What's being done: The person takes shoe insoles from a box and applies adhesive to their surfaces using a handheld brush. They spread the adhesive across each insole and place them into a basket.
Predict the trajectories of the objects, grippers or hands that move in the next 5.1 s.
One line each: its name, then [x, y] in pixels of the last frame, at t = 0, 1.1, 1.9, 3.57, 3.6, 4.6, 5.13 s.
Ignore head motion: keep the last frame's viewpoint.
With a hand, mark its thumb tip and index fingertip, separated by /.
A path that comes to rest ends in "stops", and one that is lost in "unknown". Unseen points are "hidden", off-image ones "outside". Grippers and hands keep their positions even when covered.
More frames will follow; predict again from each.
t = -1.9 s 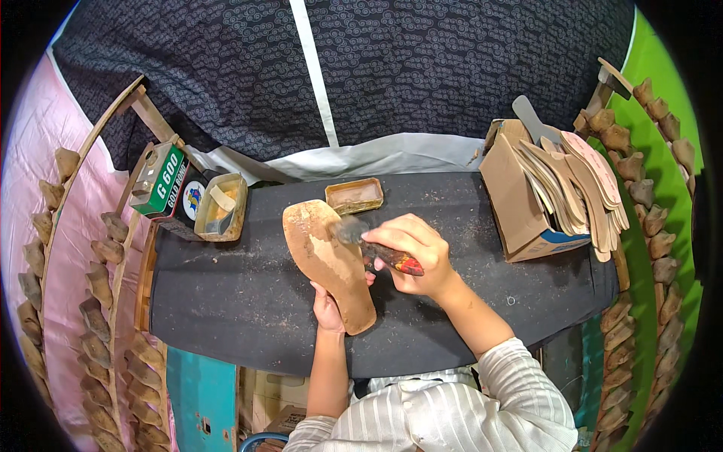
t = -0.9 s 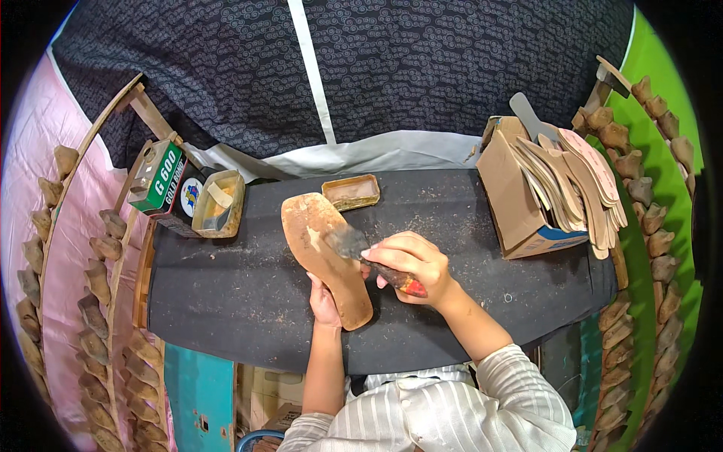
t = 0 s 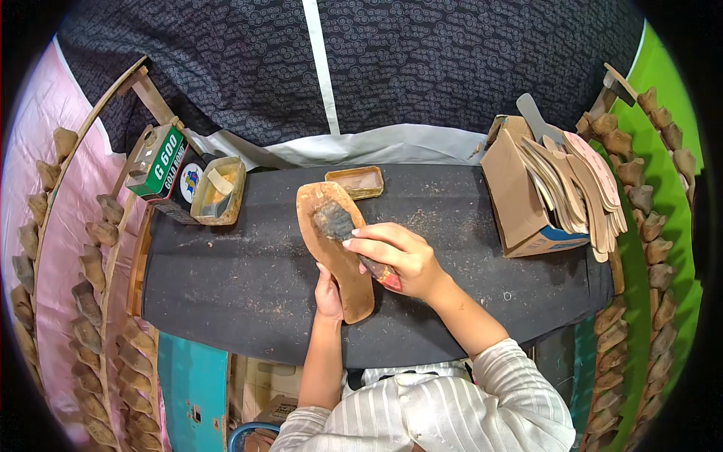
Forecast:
plain brown insole: [337, 251] [327, 246] [321, 248] [323, 249] [324, 250] [340, 251] [323, 248]
red-handled glue brush: [356, 244] [372, 272] [366, 278] [377, 269] [373, 260] [365, 213] [377, 275]
left hand: [309, 262]/[344, 242] [303, 258]/[337, 232] [296, 258]/[331, 230] [296, 258]/[332, 231] [296, 259]/[333, 232] [312, 258]/[356, 240] [298, 257]/[331, 229]
right hand: [364, 266]/[355, 247] [381, 285]/[365, 268] [378, 293]/[363, 278] [384, 284]/[368, 268] [381, 277]/[367, 261] [374, 237]/[361, 215] [393, 287]/[373, 275]

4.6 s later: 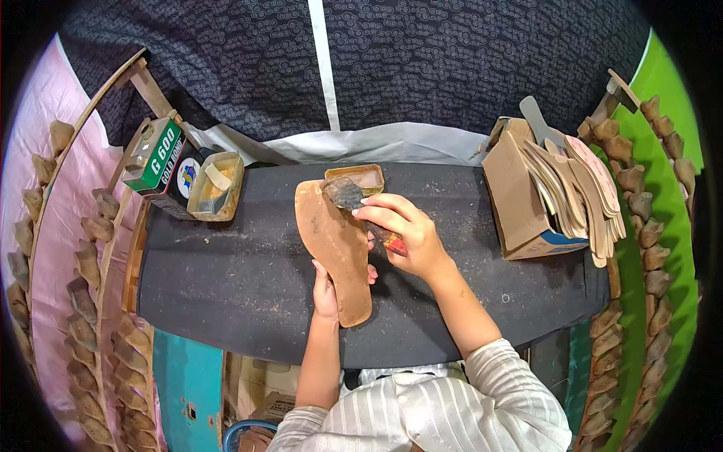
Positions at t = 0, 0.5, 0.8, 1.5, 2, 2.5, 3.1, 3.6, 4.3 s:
plain brown insole: [338, 251] [321, 248] [318, 249] [321, 251] [329, 248] [353, 274] [355, 408] outside outside
red-handled glue brush: [366, 214] [376, 276] [385, 218] [374, 188] [360, 181] stops
left hand: [310, 258]/[354, 240] [296, 256]/[329, 229] [291, 257]/[321, 228] [293, 256]/[325, 229] [301, 255]/[337, 229] [331, 289]/[337, 268] [355, 420]/[323, 405] outside outside
right hand: [373, 238]/[361, 216] [392, 289]/[372, 277] [398, 228]/[383, 215] [376, 200]/[373, 182] [376, 252]/[375, 231] [377, 279]/[375, 257] [375, 403]/[366, 387] outside outside

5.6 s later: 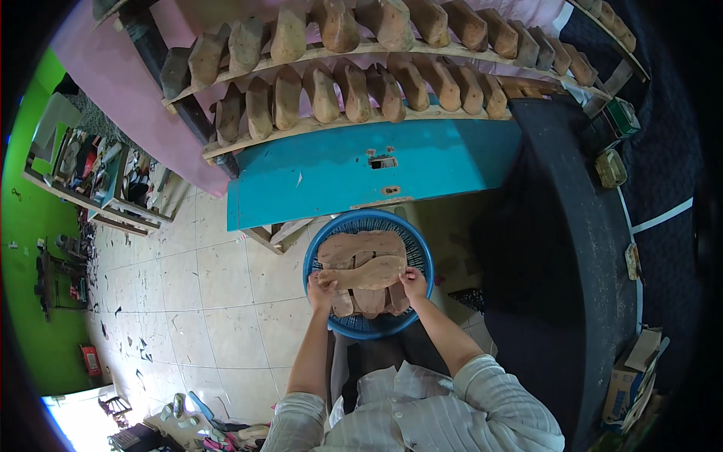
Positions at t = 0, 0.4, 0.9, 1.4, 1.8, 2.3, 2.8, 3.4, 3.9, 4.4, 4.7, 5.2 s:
pale pink insole with red lettering: [645, 403] [645, 403] [645, 403] [645, 403] [645, 403] [645, 403] [645, 403] [645, 399] hidden [614, 346] [619, 311] [616, 265]
left hand: [338, 281]/[320, 269] [341, 282]/[324, 270] [356, 289]/[350, 279] [393, 332]/[389, 331] [458, 362]/[455, 358] [563, 388]/[563, 385] [595, 389]/[595, 386] [617, 366]/[618, 364] [604, 377]/[604, 375] [608, 346]/[609, 335] [609, 299]/[615, 307] [612, 247]/[617, 273]
right hand: [401, 273]/[405, 269] [402, 271]/[409, 267] [413, 279]/[416, 276] [436, 353]/[439, 351] [497, 406]/[497, 406] [572, 430]/[576, 430] [615, 428]/[619, 427] [636, 403]/[643, 406] unknown

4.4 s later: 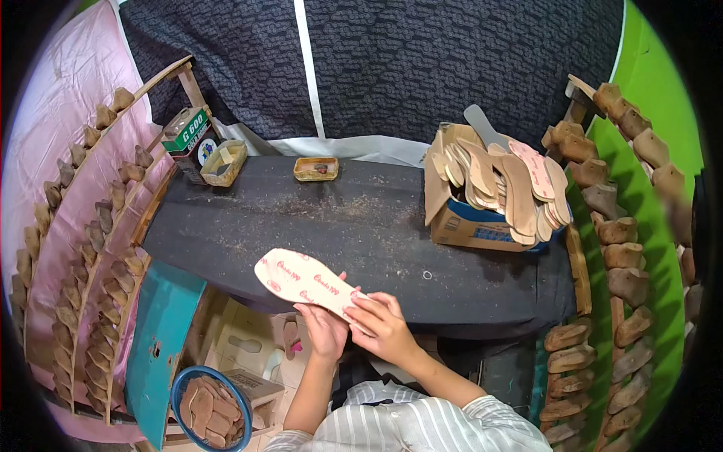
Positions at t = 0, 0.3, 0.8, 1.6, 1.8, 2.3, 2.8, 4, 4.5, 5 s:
red-handled glue brush: [323, 171] [323, 171] [328, 172] [268, 186] [263, 198] [257, 211] [257, 204] [269, 192] [266, 198] [261, 213]
pale pink insole with red lettering: [313, 285] [287, 253] [271, 217] [276, 218] [276, 222] [270, 220] [270, 222] [268, 220] stops
left hand: [294, 302]/[318, 273] [266, 266]/[301, 245] [252, 219]/[286, 217] [257, 220]/[293, 220] [257, 224]/[287, 220] [252, 223]/[280, 215] [253, 223]/[283, 216] [250, 224]/[280, 215] [248, 221]/[274, 213] [244, 220]/[275, 212]
right hand: [356, 328]/[350, 309] [331, 293]/[323, 273] [325, 182]/[331, 165] [275, 206]/[268, 187] [268, 218]/[263, 200] [264, 229]/[256, 211] [265, 219]/[257, 201] [273, 215]/[265, 198] [269, 215]/[267, 202] [267, 230]/[262, 218]

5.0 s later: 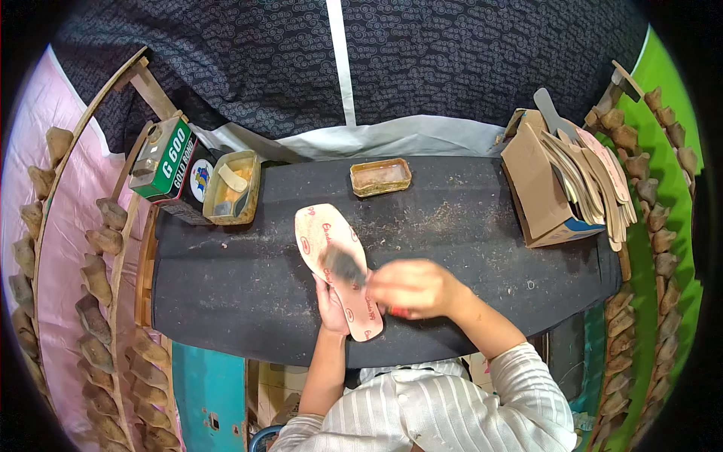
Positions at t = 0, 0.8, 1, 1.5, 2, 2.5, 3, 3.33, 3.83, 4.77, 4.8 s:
red-handled glue brush: [365, 284] [379, 281] [412, 180] [377, 181] [350, 209] [343, 226] [354, 231] [360, 252] [355, 248] [367, 245] [369, 246]
left hand: [302, 276]/[347, 254] [304, 277]/[353, 262] [304, 277]/[353, 259] [305, 275]/[352, 257] [307, 275]/[358, 259] [311, 277]/[353, 256] [313, 276]/[360, 260] [318, 277]/[364, 260] [313, 278]/[358, 261] stops
right hand: [383, 306]/[372, 292] [400, 288]/[385, 278] [423, 194]/[412, 180] [383, 185]/[373, 177] [366, 223]/[355, 207] [356, 252]/[344, 234] [367, 255]/[358, 240] [371, 281]/[360, 263] [365, 283]/[362, 258] [382, 262]/[372, 245] [382, 262]/[373, 245]

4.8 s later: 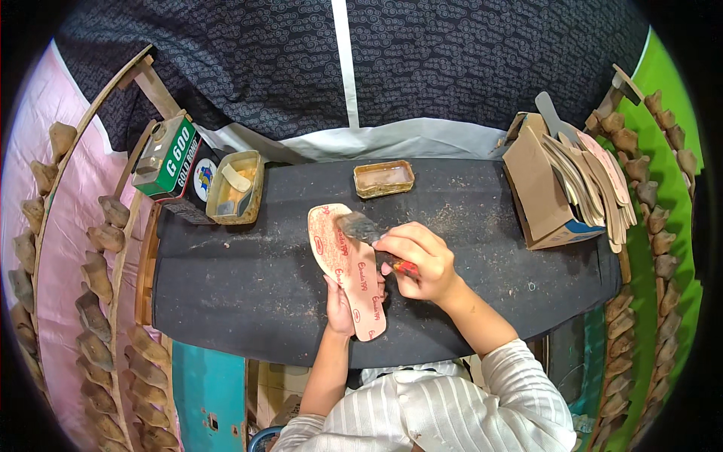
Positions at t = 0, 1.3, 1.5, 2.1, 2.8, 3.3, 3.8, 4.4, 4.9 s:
red-handled glue brush: [376, 244] [384, 263] [380, 265] [384, 268] [383, 285] [368, 278] [370, 295] [366, 268] [346, 277]
pale pink insole with red lettering: [350, 269] [338, 269] [341, 270] [338, 270] [334, 268] [333, 267] [334, 266] [344, 267] [346, 266]
left hand: [317, 275]/[367, 260] [309, 276]/[360, 263] [307, 276]/[359, 261] [309, 277]/[355, 262] [298, 277]/[333, 251] [298, 275]/[336, 251] [303, 273]/[337, 249] [313, 274]/[347, 254] [320, 277]/[351, 260]
right hand: [389, 260]/[381, 243] [392, 280]/[385, 261] [389, 286]/[383, 268] [395, 290]/[389, 273] [395, 299]/[382, 287] [388, 288]/[369, 277] [389, 301]/[372, 293] [386, 289]/[371, 275] [366, 297]/[350, 284]

